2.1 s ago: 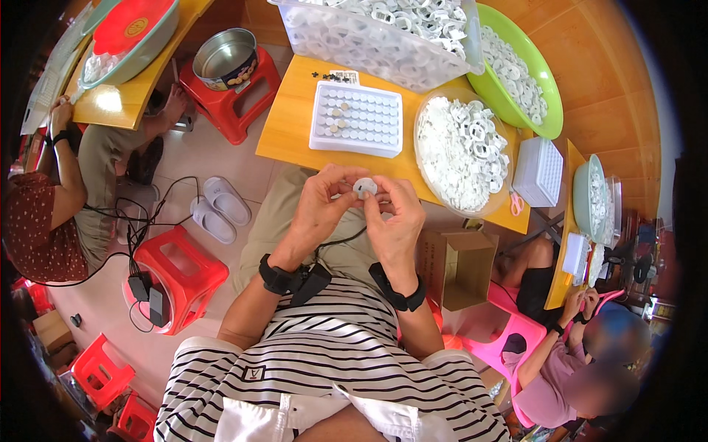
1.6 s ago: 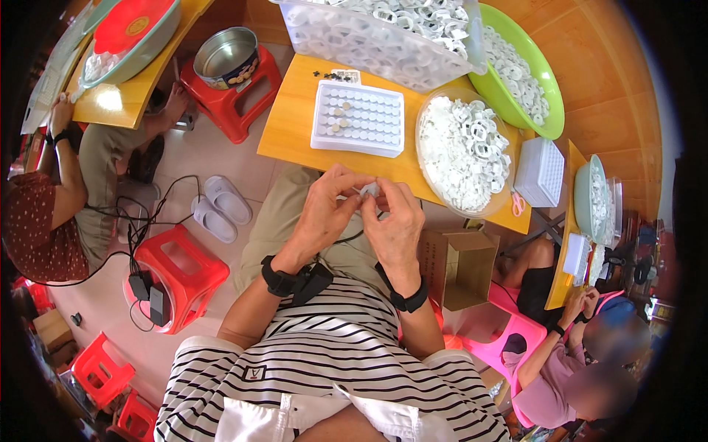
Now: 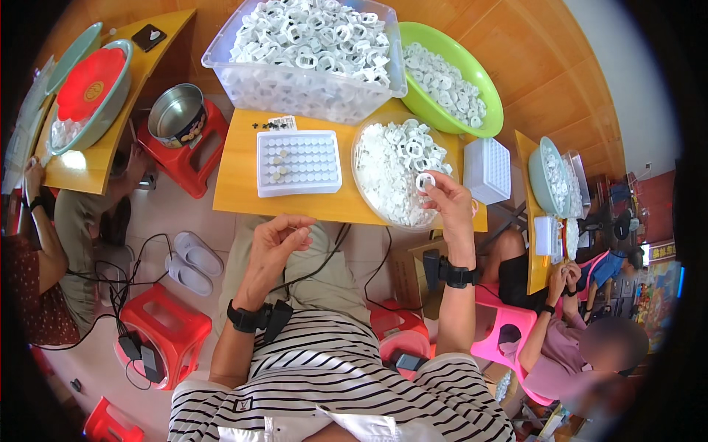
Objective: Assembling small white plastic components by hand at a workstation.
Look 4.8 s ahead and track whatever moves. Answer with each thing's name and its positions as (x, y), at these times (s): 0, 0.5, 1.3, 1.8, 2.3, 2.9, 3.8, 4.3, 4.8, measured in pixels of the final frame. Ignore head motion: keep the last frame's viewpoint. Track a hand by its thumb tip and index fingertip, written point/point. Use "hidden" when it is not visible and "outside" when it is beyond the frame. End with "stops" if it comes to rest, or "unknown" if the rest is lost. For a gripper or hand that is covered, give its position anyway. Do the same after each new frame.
white round plastic housing: (425, 182) (346, 214) (282, 210) (273, 206) (275, 207) (282, 215) (286, 224) (288, 222) (293, 226)
right hand: (423, 188)/(424, 176) (352, 214)/(349, 197) (324, 180)/(325, 175) (293, 167)/(293, 164) (293, 169)/(294, 168) (296, 215)/(291, 210) (298, 225)/(297, 220) stops

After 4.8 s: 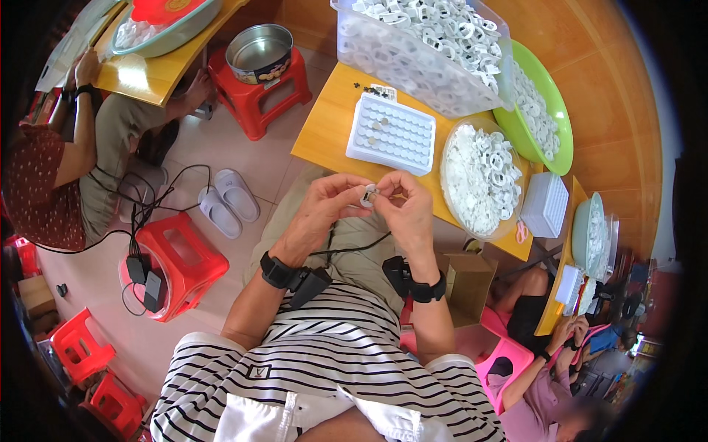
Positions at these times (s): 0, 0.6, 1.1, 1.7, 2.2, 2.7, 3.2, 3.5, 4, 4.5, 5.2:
white round plastic housing: (368, 196) (363, 188) (358, 182) (360, 190) (366, 191) (375, 196) (405, 203) (409, 205) (414, 210) (401, 210) (394, 206)
right hand: (373, 194)/(379, 188) (375, 143)/(377, 138) (374, 183)/(372, 174) (374, 195)/(372, 189) (372, 198)/(374, 187) (381, 199)/(385, 195) (407, 203)/(410, 196) (410, 204)/(412, 200) (443, 204)/(442, 201) (478, 194)/(481, 190) (496, 195)/(500, 191)

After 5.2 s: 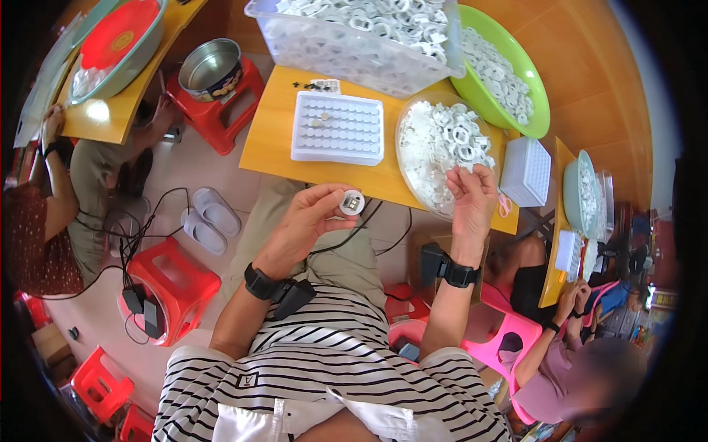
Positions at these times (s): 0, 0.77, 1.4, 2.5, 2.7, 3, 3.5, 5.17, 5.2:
white round plastic housing: (352, 202) (339, 184) (337, 193) (346, 184) (343, 187) (341, 188) (339, 189) (346, 186) (347, 184)
small white plastic cover: (456, 171) (373, 184) (335, 195) (346, 184) (343, 187) (341, 188) (339, 189) (346, 186) (347, 184)
left hand: (337, 191)/(351, 189) (323, 174)/(342, 169) (328, 178)/(345, 173) (343, 180)/(349, 174) (346, 185)/(348, 177) (343, 186)/(345, 179) (344, 186)/(346, 181) (334, 191)/(347, 176) (336, 190)/(347, 175)
right hand: (464, 172)/(469, 167) (377, 188)/(377, 175) (351, 193)/(344, 182) (355, 190)/(360, 180) (354, 187)/(357, 183) (351, 188)/(353, 185) (350, 188)/(352, 185) (346, 193)/(353, 178) (347, 191)/(355, 177)

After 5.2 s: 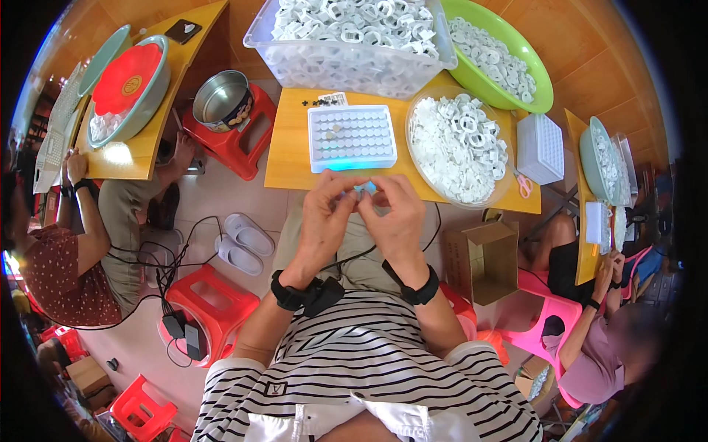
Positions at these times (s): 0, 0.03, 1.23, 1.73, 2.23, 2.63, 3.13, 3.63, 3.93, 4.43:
left hand: (356, 195)/(366, 180) (358, 195)/(367, 178) (304, 149)/(302, 143) (289, 129)/(292, 124) (286, 133)/(289, 128) (282, 135)/(286, 129) (282, 134)/(284, 128) (280, 132)/(282, 127) (280, 133)/(282, 127) (275, 131)/(278, 123)
right hand: (368, 196)/(372, 180) (369, 194)/(374, 179) (455, 157)/(455, 150) (368, 145)/(362, 119) (343, 179)/(346, 136) (435, 156)/(438, 135) (484, 153)/(483, 143) (482, 164)/(482, 153) (478, 151)/(484, 142) (493, 145)/(493, 137)

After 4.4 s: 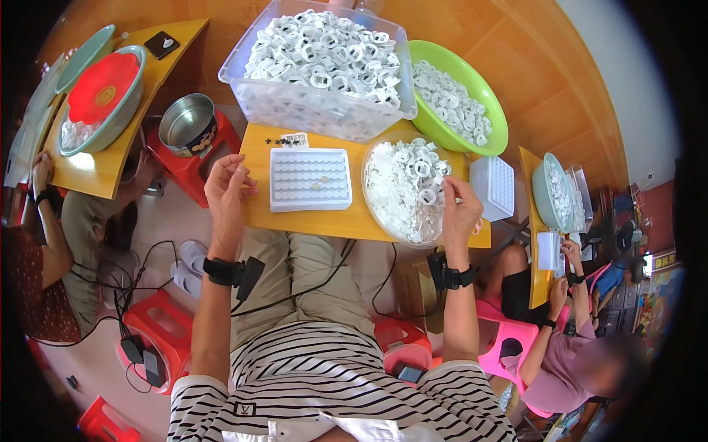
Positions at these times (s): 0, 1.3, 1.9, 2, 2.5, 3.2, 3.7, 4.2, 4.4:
white round plastic housing: hidden (303, 238) (285, 230) (287, 229) (293, 230) (298, 237) (293, 234) stops
left hand: (238, 167)/(241, 159) (289, 228)/(304, 224) (267, 222)/(284, 218) (267, 222)/(285, 218) (277, 224)/(289, 217) (287, 232)/(296, 225) (277, 228)/(290, 222) stops
right hand: (444, 187)/(445, 179) (313, 234)/(309, 222) (335, 176)/(335, 173) (335, 177)/(336, 174) (303, 230)/(301, 223) (306, 234)/(306, 228) (324, 185)/(327, 180) (303, 228)/(301, 221) (303, 234)/(299, 227)

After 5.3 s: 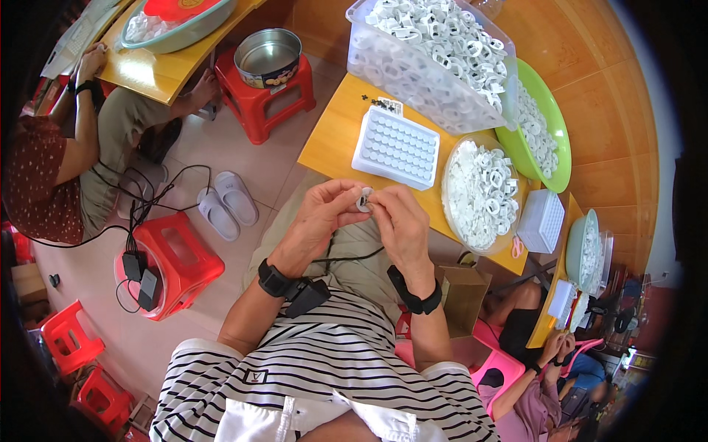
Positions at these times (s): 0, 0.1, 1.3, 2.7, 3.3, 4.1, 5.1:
white round plastic housing: (365, 199) (365, 200) (372, 208) (354, 199) (355, 201) (370, 221) (369, 224)
small white plastic cover: hidden hidden hidden hidden (489, 202) (370, 223) (368, 225)
left hand: (355, 189)/(366, 187) (356, 189)/(367, 188) (368, 198)/(377, 199) (343, 186)/(355, 188) (343, 188)/(354, 190) (365, 205)/(376, 207) (367, 207)/(377, 211)
right hand: (375, 206)/(377, 198) (375, 207)/(376, 198) (376, 209)/(384, 202) (474, 215)/(482, 204) (492, 207)/(492, 198) (383, 224)/(383, 217) (381, 226)/(379, 217)

